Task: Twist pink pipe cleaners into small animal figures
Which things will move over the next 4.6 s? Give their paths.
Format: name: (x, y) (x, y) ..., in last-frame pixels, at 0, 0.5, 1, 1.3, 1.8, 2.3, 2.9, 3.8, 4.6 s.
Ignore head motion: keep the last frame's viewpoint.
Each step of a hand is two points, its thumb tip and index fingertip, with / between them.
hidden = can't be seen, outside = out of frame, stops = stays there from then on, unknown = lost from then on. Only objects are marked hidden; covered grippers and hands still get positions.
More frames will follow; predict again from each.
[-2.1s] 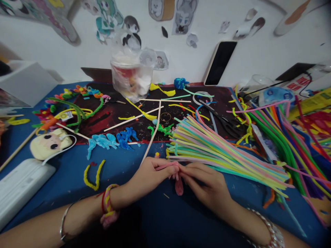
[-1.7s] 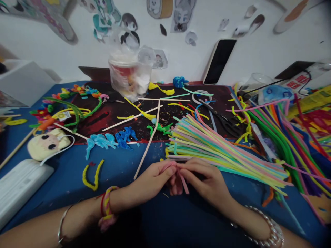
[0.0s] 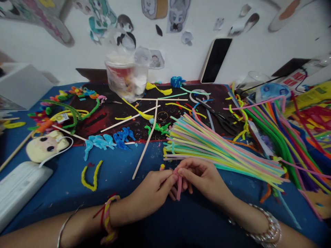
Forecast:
pink pipe cleaner piece: (178, 177) (177, 175) (173, 172) (173, 163) (170, 151) (164, 155) (171, 141) (176, 152) (180, 159)
left hand: (180, 175)/(184, 191) (180, 173)/(185, 190) (177, 170)/(178, 194) (172, 169)/(175, 178) unknown
right hand: (180, 170)/(177, 172) (179, 170)/(177, 172) (177, 170)/(174, 172) (178, 163)/(184, 163) (179, 154)/(183, 157) (169, 157)/(170, 160) (174, 144)/(173, 156) (189, 148)/(183, 146) (187, 143)/(186, 144)

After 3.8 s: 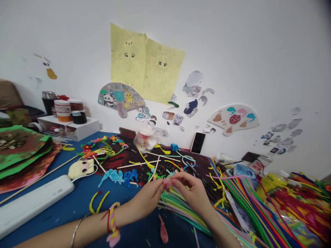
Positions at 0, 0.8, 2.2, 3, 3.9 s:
pink pipe cleaner piece: (168, 184) (169, 187) (166, 188) (166, 195) (164, 186)
left hand: (167, 184)/(168, 192) (170, 189)/(165, 201) (165, 189)/(164, 200) (164, 195)/(161, 206) (166, 184)/(162, 194)
right hand: (173, 180)/(171, 181) (172, 177)/(173, 180) (167, 189)/(165, 183) (168, 196)/(166, 202) (168, 184)/(168, 187)

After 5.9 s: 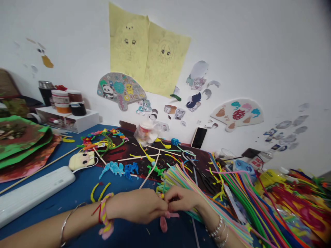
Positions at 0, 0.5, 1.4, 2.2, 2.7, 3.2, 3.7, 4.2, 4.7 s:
pink pipe cleaner piece: (169, 214) (160, 201) (165, 179) (164, 178) (166, 179) (169, 183) (168, 170) (174, 172) (164, 176)
left hand: (167, 213)/(169, 229) (155, 202)/(151, 208) (162, 182)/(163, 189) (164, 180)/(164, 191) (167, 179)/(163, 190) (169, 187)/(158, 197) (166, 172)/(159, 180) (157, 179)/(160, 181) (156, 178)/(160, 177)
right hand: (168, 211)/(172, 215) (163, 200)/(166, 205) (168, 179)/(170, 188) (166, 184)/(165, 190) (166, 180)/(166, 181) (167, 188)/(166, 188) (168, 181)/(169, 182) (173, 176)/(169, 178) (166, 175)/(165, 185)

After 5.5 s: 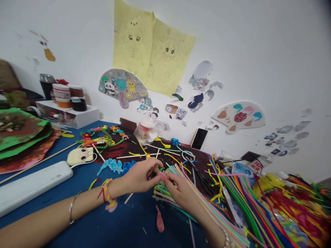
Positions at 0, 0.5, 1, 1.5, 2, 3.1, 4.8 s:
pink pipe cleaner piece: (162, 176) (163, 177) (163, 176) (165, 177) (164, 184) (156, 185) hidden
left hand: (161, 176)/(161, 173) (160, 177)/(158, 180) (161, 175)/(159, 183) (162, 179)/(158, 185) (159, 184)/(156, 187) (154, 185)/(147, 189) (160, 176)/(165, 176)
right hand: (164, 178)/(167, 189) (164, 178)/(164, 188) (164, 178)/(159, 186) (165, 181)/(157, 182) (163, 186)/(161, 196) (157, 188)/(157, 199) unknown

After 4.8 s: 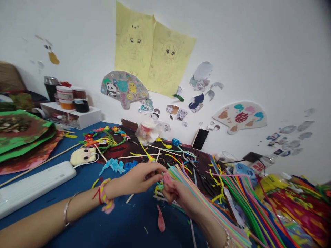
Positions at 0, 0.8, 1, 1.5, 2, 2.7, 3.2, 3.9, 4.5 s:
pink pipe cleaner piece: hidden (167, 180) (166, 180) (165, 186) (169, 187) (174, 198) (174, 194) (173, 190) (172, 188)
left hand: (161, 176)/(166, 176) (168, 185)/(166, 186) (167, 180)/(163, 188) (169, 180)/(163, 196) (171, 185)/(165, 201) (175, 198)/(170, 218) (174, 196)/(170, 211) (173, 192)/(172, 193) (171, 188)/(168, 191)

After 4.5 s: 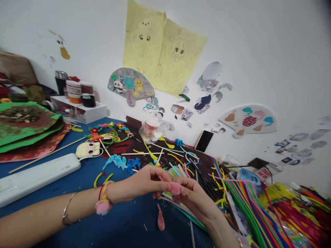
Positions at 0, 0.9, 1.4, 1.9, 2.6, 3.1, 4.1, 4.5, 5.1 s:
pink pipe cleaner piece: (175, 188) (173, 190) (172, 184) (171, 180) (170, 181) (172, 179) (170, 183) (172, 185) (173, 187)
left hand: (175, 188)/(171, 191) (173, 190)/(169, 194) (172, 184)/(168, 188) (170, 185)/(168, 182) (161, 180)/(162, 181) (173, 178)/(168, 195) (171, 183)/(168, 194) (172, 186)/(169, 196) (170, 194)/(165, 200)
right hand: (180, 190)/(177, 194) (181, 192)/(182, 185) (179, 187)/(183, 181) (178, 182)/(181, 179) (176, 186)/(181, 184) (177, 178)/(175, 175) (175, 186)/(167, 177) (178, 185)/(169, 184) (179, 184)/(168, 183)

